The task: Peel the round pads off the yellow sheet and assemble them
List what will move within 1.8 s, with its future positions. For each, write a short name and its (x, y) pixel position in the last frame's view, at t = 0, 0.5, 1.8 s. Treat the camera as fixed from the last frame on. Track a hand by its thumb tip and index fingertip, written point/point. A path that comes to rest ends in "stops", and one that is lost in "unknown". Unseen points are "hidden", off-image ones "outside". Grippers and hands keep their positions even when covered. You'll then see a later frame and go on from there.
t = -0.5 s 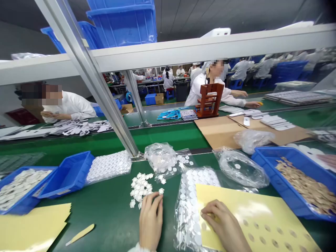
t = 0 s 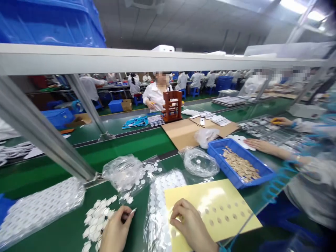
white plastic base: (133, 211) (168, 229) (172, 230)
left hand: (134, 212)/(131, 216) (167, 229)/(164, 230) (172, 225)/(170, 227)
right hand: (176, 221)/(173, 223) (176, 224)/(171, 205) (177, 221)/(178, 216)

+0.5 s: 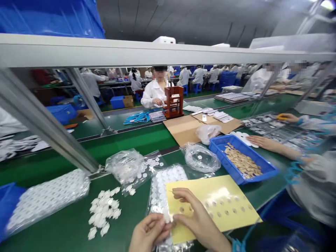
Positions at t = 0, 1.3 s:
right hand: (175, 214)/(171, 197) (177, 211)/(177, 207)

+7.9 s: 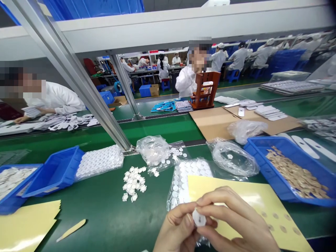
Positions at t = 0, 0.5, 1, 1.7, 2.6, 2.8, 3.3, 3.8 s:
white plastic base: hidden hidden hidden hidden hidden (176, 183) (195, 200) (196, 202)
white round cap: (200, 218) (199, 218) (199, 211) hidden (234, 156) stops
thin round pad: hidden hidden hidden hidden hidden hidden (207, 196) (196, 199)
right hand: (201, 223)/(200, 218) (202, 218)/(200, 215) (205, 210)/(195, 203) (233, 167)/(233, 163) (207, 204)/(208, 207) (209, 203)/(208, 207) (208, 197)/(209, 201) (199, 198)/(200, 203)

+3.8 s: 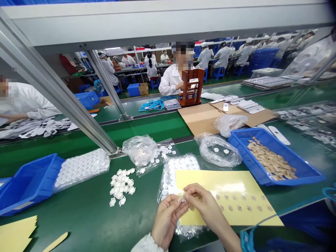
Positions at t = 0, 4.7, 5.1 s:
white plastic base: (183, 198) (190, 210) (183, 196)
thin round pad: (183, 195) (190, 210) (183, 196)
left hand: (183, 198)/(180, 202) (189, 207)/(187, 201) (184, 195)/(182, 188)
right hand: (186, 194)/(187, 199) (208, 222)/(210, 236) (265, 152)/(266, 151)

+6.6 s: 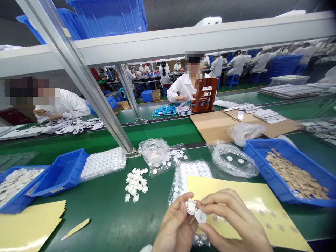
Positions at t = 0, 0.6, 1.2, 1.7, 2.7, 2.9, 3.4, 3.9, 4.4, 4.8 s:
white plastic base: (191, 206) (196, 213) (199, 207) (197, 203) hidden hidden hidden hidden hidden hidden
white plastic base: hidden hidden hidden hidden (171, 177) (195, 197) (198, 200) (198, 200) (197, 200) (203, 209)
white round cap: (201, 216) (198, 215) (199, 208) (198, 203) (241, 165) stops
thin round pad: hidden hidden hidden hidden hidden (202, 206) (199, 197) (199, 199) (197, 200) (203, 209)
left hand: (186, 204)/(189, 195) (191, 213)/(195, 204) (197, 205)/(200, 196) (202, 201)/(200, 197) (170, 176)/(172, 177) (195, 194)/(198, 198) (198, 196)/(199, 200) (199, 196)/(200, 201) (198, 196)/(199, 202) (203, 205)/(206, 209)
right hand: (202, 220)/(201, 215) (204, 214)/(201, 214) (204, 210)/(201, 207) (202, 202)/(199, 199) (205, 212)/(207, 216) (206, 213)/(207, 214) (203, 195)/(205, 201) (200, 196)/(202, 201) (199, 197)/(201, 199) (201, 203)/(200, 208)

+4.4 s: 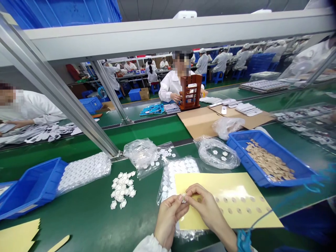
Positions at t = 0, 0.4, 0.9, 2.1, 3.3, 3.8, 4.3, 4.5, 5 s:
white plastic base: (183, 200) (187, 208) (187, 210) (190, 219) (172, 188) (181, 194) (170, 184) (168, 188) (179, 211)
white round cap: hidden hidden hidden hidden hidden hidden (171, 213) (171, 218) (184, 213)
thin round pad: (183, 199) (187, 208) hidden hidden (172, 188) (181, 194) (170, 184) (168, 188) hidden
left hand: (184, 195)/(185, 201) (187, 204)/(191, 207) (187, 213)/(187, 202) (191, 223)/(190, 213) (172, 189)/(171, 184) (179, 193)/(179, 188) (168, 186)/(170, 180) (165, 188)/(167, 180) (174, 212)/(178, 200)
right hand: (186, 195)/(188, 198) (185, 203)/(184, 208) (195, 209)/(192, 213) (197, 214)/(197, 220) unknown

